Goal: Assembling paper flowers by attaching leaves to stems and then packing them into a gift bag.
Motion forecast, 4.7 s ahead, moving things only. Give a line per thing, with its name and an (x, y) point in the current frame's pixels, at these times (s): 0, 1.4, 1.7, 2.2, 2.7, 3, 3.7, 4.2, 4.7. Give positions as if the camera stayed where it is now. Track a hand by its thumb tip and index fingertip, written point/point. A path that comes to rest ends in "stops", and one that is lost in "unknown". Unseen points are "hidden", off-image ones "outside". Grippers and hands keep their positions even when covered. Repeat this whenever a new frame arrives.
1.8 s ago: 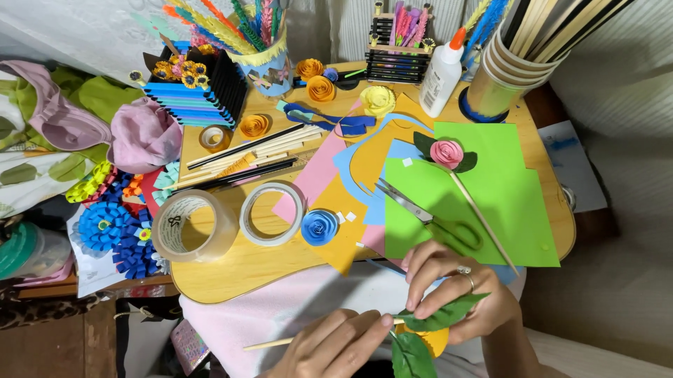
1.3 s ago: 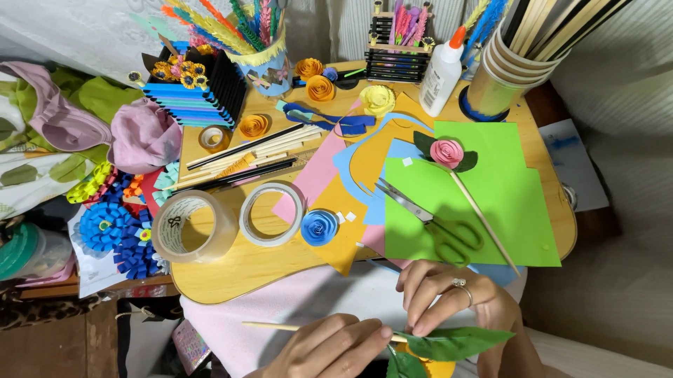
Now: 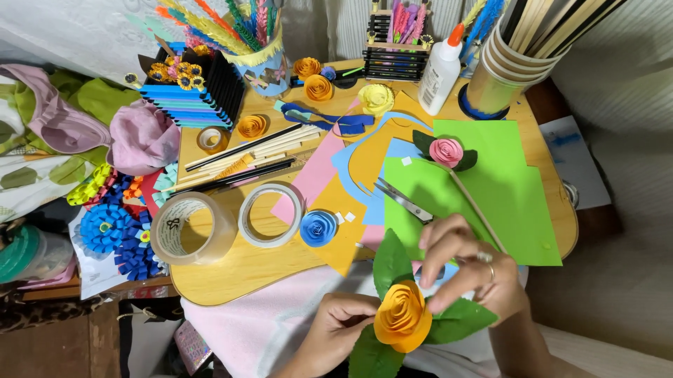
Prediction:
orange paper rose with leaves and stick stem: (403, 317) (380, 242) (345, 217) (376, 169) (330, 140) (330, 129) (337, 183) (378, 194) (375, 209)
pink paper rose with leaves and stick stem: (446, 154) (446, 154) (446, 154) (446, 154) (446, 154) (457, 143) (451, 134) (444, 161) (443, 166)
left hand: (387, 316)/(389, 331) (373, 266)/(387, 279) (341, 252)/(365, 255) (369, 216)/(391, 200) (344, 198)/(351, 185) (349, 189)/(358, 180) (367, 224)/(377, 220) (388, 235)/(397, 229) (385, 233)/(388, 228)
right hand: (449, 301)/(431, 309) (474, 247)/(488, 178) (467, 254)/(458, 246) (374, 281)/(371, 266) (488, 236)/(495, 221) (492, 231)/(490, 229) (411, 235)/(414, 227) (402, 240)/(405, 232) (400, 244)/(427, 259)

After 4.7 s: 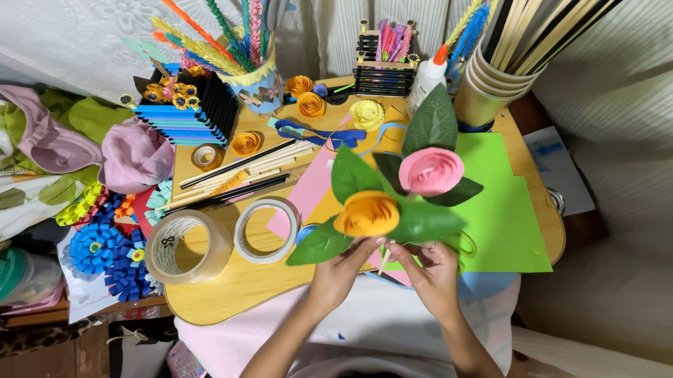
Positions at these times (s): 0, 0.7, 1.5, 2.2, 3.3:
orange paper rose with leaves and stick stem: (368, 217) (355, 194) (376, 226) (344, 217) (424, 177)
pink paper rose with leaves and stick stem: (431, 173) (390, 162) (408, 204) (411, 202) (496, 160)
left hand: (379, 240)/(381, 235) (378, 238)/(386, 225) (384, 275)/(398, 263) (370, 263)/(375, 245) (326, 297)/(327, 275)
right hand: (393, 251)/(421, 265) (376, 262)/(379, 253) (381, 312)/(371, 303) (386, 308)/(372, 303) (500, 269)/(509, 252)

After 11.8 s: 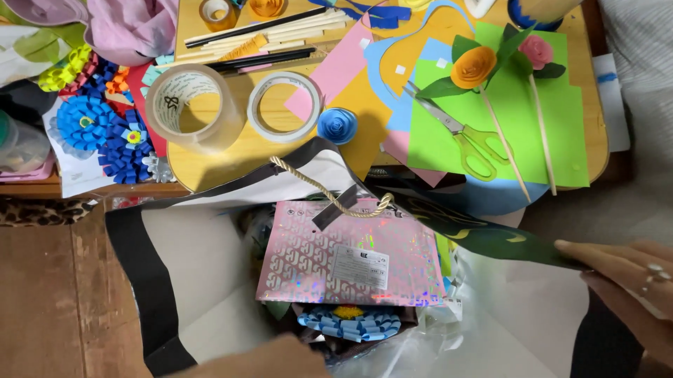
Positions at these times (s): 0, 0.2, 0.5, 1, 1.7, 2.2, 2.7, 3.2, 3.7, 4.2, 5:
dark gift bag with rope handle: (368, 278) (370, 279) (378, 278) (382, 270) (376, 271) stops
pink holographic pouch: (350, 253) (350, 253) (351, 259) (353, 260) (364, 263) stops
green three-leaf sprig: hidden hidden hidden hidden (398, 252) (409, 94) (439, 121) (445, 144) (439, 149) (393, 90) (385, 92)
right hand: (589, 275)/(558, 238) (591, 256)/(557, 218) (575, 288)/(515, 247) (581, 295)/(526, 252) (568, 289)/(525, 251) (558, 303)/(521, 254) (436, 186)/(458, 163) (463, 183)/(450, 183) (456, 195)/(445, 196) (422, 105)/(419, 103) unknown

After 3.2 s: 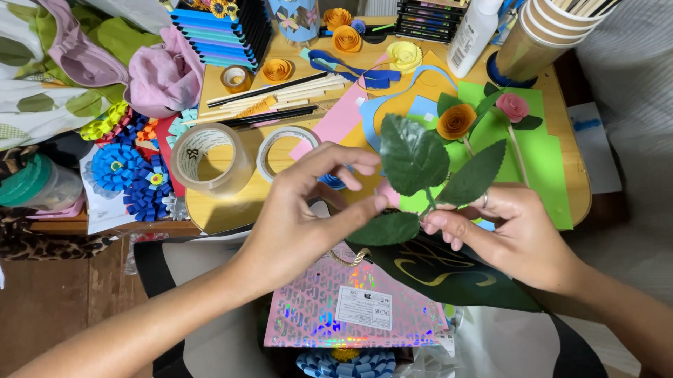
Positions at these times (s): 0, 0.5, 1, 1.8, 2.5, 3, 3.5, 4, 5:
dark gift bag with rope handle: (368, 310) (368, 310) (368, 310) (368, 310) (362, 299) (361, 302) (357, 301) (370, 309) (370, 309)
pink holographic pouch: (355, 299) (355, 299) (355, 299) (355, 299) (360, 288) (352, 283) (333, 256) (356, 247) (361, 243)
green three-leaf sprig: (426, 189) (418, 194) (385, 137) (377, 140) stops
blue looped paper flower with yellow center: (346, 362) (346, 362) (346, 362) (346, 362) (346, 362) (346, 362) (346, 362) (346, 362) (373, 342)
left hand: (383, 200)/(381, 175) (403, 203)/(398, 220) (310, 229)/(318, 220) (320, 304)/(340, 291) (373, 360)/(385, 293) (364, 334)/(379, 282) (358, 274)/(394, 282) (352, 248)/(404, 258) (363, 252)/(410, 254)
right hand: (437, 225)/(428, 224) (432, 235)/(424, 236) (409, 153)/(408, 150) unknown

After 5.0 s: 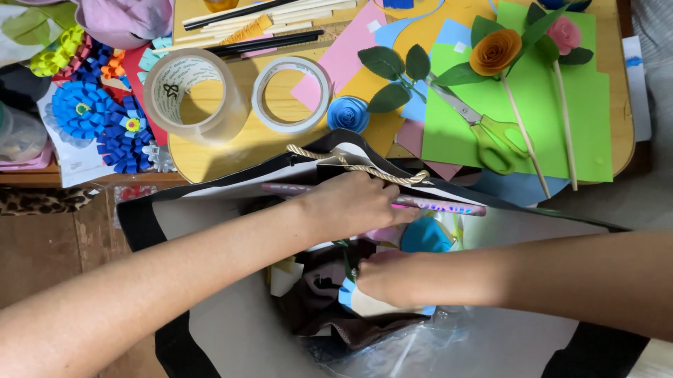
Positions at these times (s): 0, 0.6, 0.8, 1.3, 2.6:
green three-leaf sprig: (349, 265) (376, 333) (383, 287) (405, 282) (417, 28)
blue looped paper flower with yellow center: (381, 297) (384, 353) (367, 300) (371, 255) (371, 255)
left hand: (375, 210)/(428, 211) (364, 208)/(407, 215) (370, 210)/(396, 215) (366, 206)/(380, 214) (360, 204)/(404, 215)
right hand: (390, 288)/(382, 291) (434, 346)/(433, 334) (419, 308)/(417, 312) (400, 262)/(386, 275) (549, 23)/(518, 21)

